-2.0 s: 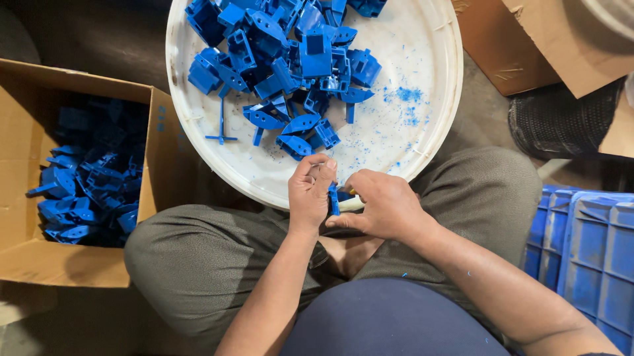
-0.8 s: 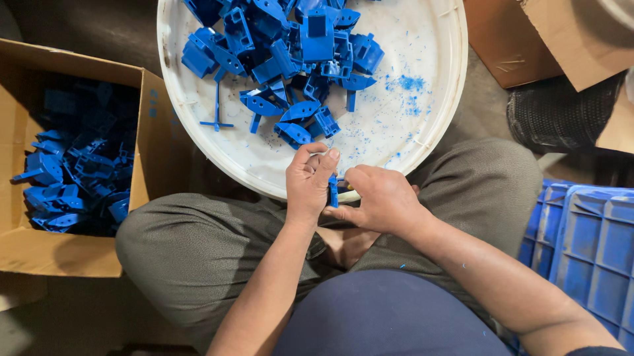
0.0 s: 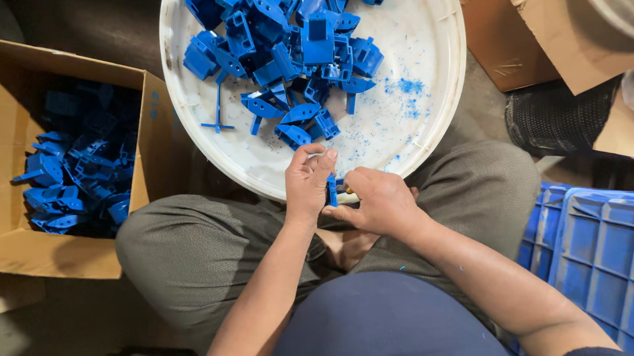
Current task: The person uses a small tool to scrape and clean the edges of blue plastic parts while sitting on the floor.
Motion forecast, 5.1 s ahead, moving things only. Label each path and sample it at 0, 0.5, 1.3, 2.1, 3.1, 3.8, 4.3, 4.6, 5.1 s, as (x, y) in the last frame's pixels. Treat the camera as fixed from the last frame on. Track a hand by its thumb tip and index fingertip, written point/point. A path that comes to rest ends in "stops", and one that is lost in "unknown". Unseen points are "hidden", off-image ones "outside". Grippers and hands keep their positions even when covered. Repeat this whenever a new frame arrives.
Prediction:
blue plastic housing part: (332, 190) (332, 189) (331, 185) (334, 183) (335, 183) (337, 182) (338, 181) (339, 177) (335, 163)
yellow utility knife: (349, 189) (348, 200) (350, 198) (359, 176) hidden hidden (354, 185) (358, 190) (360, 175)
left hand: (333, 152)/(328, 152) (331, 152)/(325, 152) (326, 151)/(321, 150) (321, 154)/(331, 165) (325, 155)/(329, 174) (327, 155)/(332, 174) (329, 154)/(331, 174) (328, 155)/(331, 166) (335, 166)/(331, 169)
right hand: (327, 213)/(350, 191) (326, 213)/(352, 201) (329, 210)/(360, 198) (335, 199)/(357, 174) (334, 203)/(356, 175) (332, 207)/(357, 180) (331, 205)/(356, 185) (338, 198)/(363, 196) (338, 190)/(363, 185)

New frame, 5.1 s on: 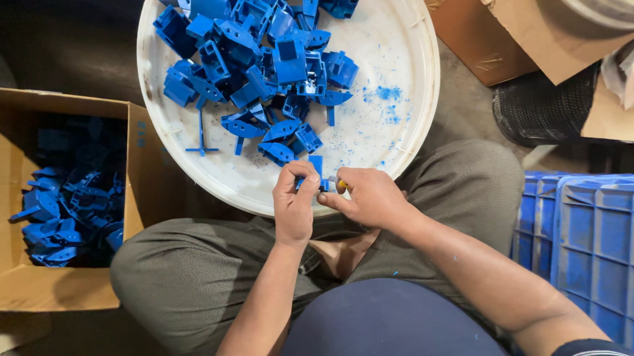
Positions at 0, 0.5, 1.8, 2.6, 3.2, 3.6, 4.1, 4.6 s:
blue plastic housing part: (315, 175) (312, 175) (313, 196) (313, 197) (313, 196) (313, 189) (316, 193) (317, 194)
yellow utility knife: (342, 184) (340, 189) (324, 198) (323, 199) (351, 184) (330, 177) (333, 187) (334, 191)
left hand: (316, 177)/(312, 181) (317, 176)/(313, 180) (305, 167)/(312, 179) (305, 169)/(311, 181) (306, 168)/(311, 181) (306, 167)/(308, 177) (308, 166)/(311, 181) (312, 166)/(312, 182)
right hand: (321, 200)/(346, 193) (319, 195)/(348, 198) (325, 201)/(321, 195) (325, 203)/(321, 194) (324, 196)/(318, 181) (336, 178)/(331, 172) (316, 223)/(329, 188) (317, 224)/(337, 193)

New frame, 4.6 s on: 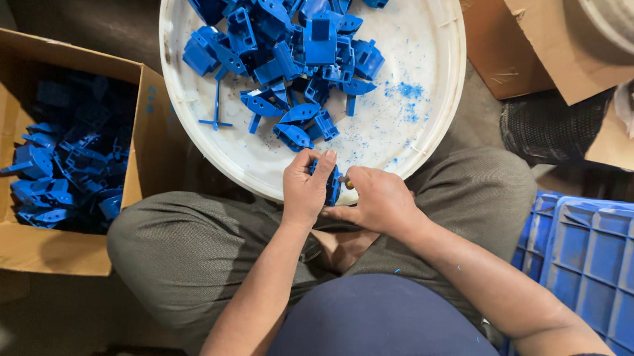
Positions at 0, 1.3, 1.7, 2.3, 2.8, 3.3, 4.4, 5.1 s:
blue plastic housing part: (332, 184) (330, 179) (329, 178) (327, 169) (327, 169) (333, 178) stops
yellow utility knife: (349, 183) (348, 186) (347, 189) (356, 179) (355, 182) (360, 162) (355, 176) (350, 185)
left hand: (331, 154)/(328, 171) (324, 146)/(324, 166) (323, 146)/(323, 168) (296, 145)/(313, 152) (297, 150)/(313, 157) (319, 152)/(324, 162) (315, 148)/(317, 158) (322, 151)/(321, 158)
right hand: (328, 214)/(351, 185) (329, 206)/(355, 192) (330, 206)/(356, 192) (335, 194)/(356, 184) (334, 190)/(357, 192) (361, 160)/(359, 168) (340, 196)/(344, 172) (330, 200)/(347, 182)

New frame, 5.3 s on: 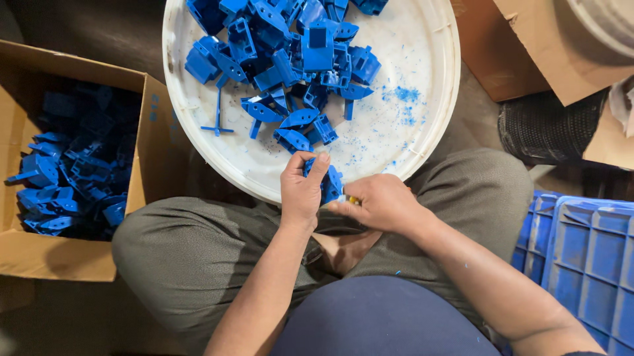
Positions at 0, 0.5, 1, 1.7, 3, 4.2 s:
blue plastic housing part: (330, 183) (331, 183) (330, 183) (329, 184) (326, 165) (260, 157)
yellow utility knife: (352, 200) (355, 182) (357, 185) (351, 189) (351, 156) (307, 185)
left hand: (324, 156)/(321, 163) (327, 157)/(325, 165) (319, 152)/(321, 162) (319, 150)/(325, 167) (333, 154)/(322, 143) (242, 136)/(241, 137)
right hand: (332, 207)/(357, 202) (341, 192)/(346, 192) (345, 205)/(345, 185) (334, 208)/(358, 191) (340, 166)/(353, 164) (325, 202)/(309, 192)

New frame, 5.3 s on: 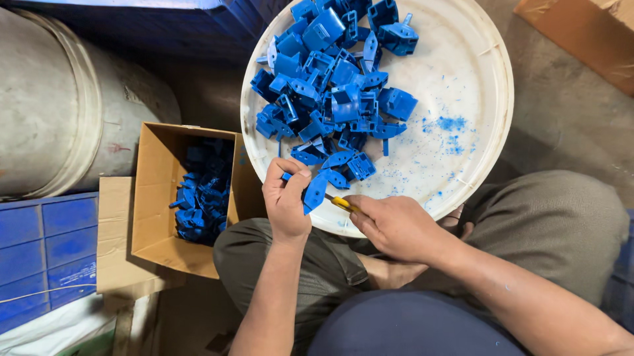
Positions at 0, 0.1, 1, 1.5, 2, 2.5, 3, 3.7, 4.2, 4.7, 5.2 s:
yellow utility knife: (344, 204) (341, 205) (332, 211) (333, 208) (336, 210) (336, 211) (341, 204) stops
right hand: (352, 220)/(348, 208) (351, 219)/(347, 206) (345, 226)/(335, 208) (346, 224)/(336, 207) (346, 224)/(340, 207) (342, 226)/(333, 209) (350, 217)/(342, 199) (350, 221)/(344, 206) (352, 218)/(347, 200) (354, 217)/(350, 202) (353, 222)/(349, 211)

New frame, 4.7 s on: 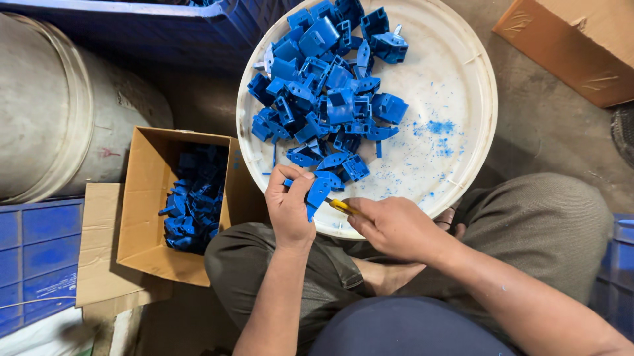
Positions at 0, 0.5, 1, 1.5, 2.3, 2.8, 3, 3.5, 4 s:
blue plastic housing part: (316, 195) (314, 198) (315, 199) (312, 193) (333, 203) (353, 196) (358, 202) (368, 212) (369, 211)
yellow utility knife: (341, 206) (340, 209) (344, 207) (345, 203) (359, 182) (399, 188) (409, 207) (387, 217) (386, 220)
left hand: (308, 175)/(301, 183) (308, 178)/(302, 186) (308, 179)/(301, 187) (302, 175)/(298, 184) (316, 180)/(324, 184) (369, 213)/(356, 184) (375, 223)/(364, 188) (380, 234)/(380, 203) (387, 233)/(383, 206)
right hand: (353, 216)/(348, 203) (351, 222)/(347, 212) (352, 219)/(347, 207) (353, 218)/(346, 205) (355, 195)/(353, 194) (404, 205)/(394, 203) (412, 214)/(401, 200) (396, 222)/(392, 210) (395, 225)/(392, 213)

